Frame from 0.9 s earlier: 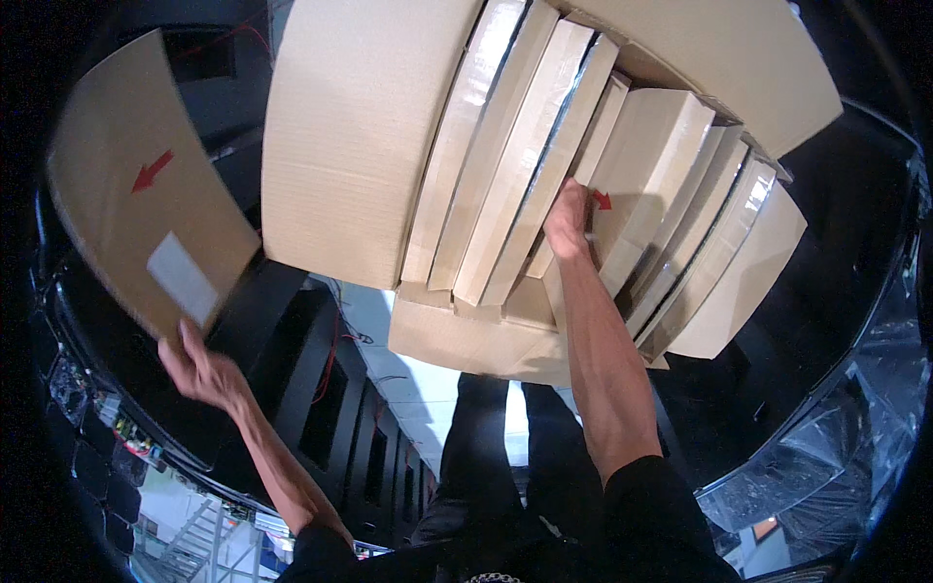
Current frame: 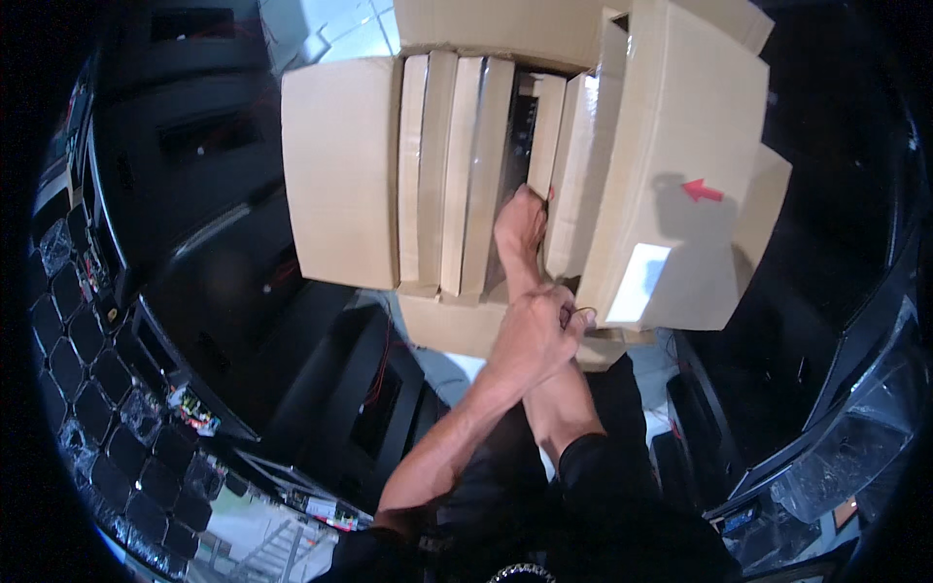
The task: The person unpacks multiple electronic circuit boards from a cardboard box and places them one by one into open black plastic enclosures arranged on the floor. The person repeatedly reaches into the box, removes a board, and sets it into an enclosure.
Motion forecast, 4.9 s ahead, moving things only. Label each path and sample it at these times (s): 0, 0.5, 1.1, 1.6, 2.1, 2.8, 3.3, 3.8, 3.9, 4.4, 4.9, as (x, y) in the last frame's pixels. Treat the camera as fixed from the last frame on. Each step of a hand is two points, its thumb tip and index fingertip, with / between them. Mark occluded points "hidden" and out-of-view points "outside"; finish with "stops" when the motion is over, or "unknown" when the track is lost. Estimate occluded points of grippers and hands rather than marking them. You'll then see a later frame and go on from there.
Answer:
cardboard sleeve with red arrow and white label: (678, 175) (691, 218) stops
amplifier circuit board with orange knobs: (522, 143) (535, 162) (553, 189) (544, 207) (670, 276) (866, 397) (867, 333) (878, 356) stops
flat taped cardboard box: (477, 175) (477, 175) (477, 175) (477, 175) hidden hidden hidden (516, 201) (508, 184) (513, 171) (563, 176)
left hand: (596, 312)/(579, 305) (547, 156)/(542, 148) (572, 157)/(582, 117) (522, 207)/(538, 169) (492, 205)/(509, 194) (883, 344)/(884, 314) (888, 305)/(893, 291) (555, 252)/(540, 235) (503, 262)/(486, 250) (526, 265)/(506, 247) (526, 243)/(522, 224)
right hand: (521, 196)/(523, 200) (519, 219)/(523, 227) (524, 224)/(527, 228) (537, 229)/(540, 234) (625, 450)/(636, 455) (865, 416)/(872, 412) (866, 341)/(868, 333) (850, 402)/(853, 394) (761, 399)/(764, 389) (501, 268)/(513, 238) (505, 207)/(510, 186)

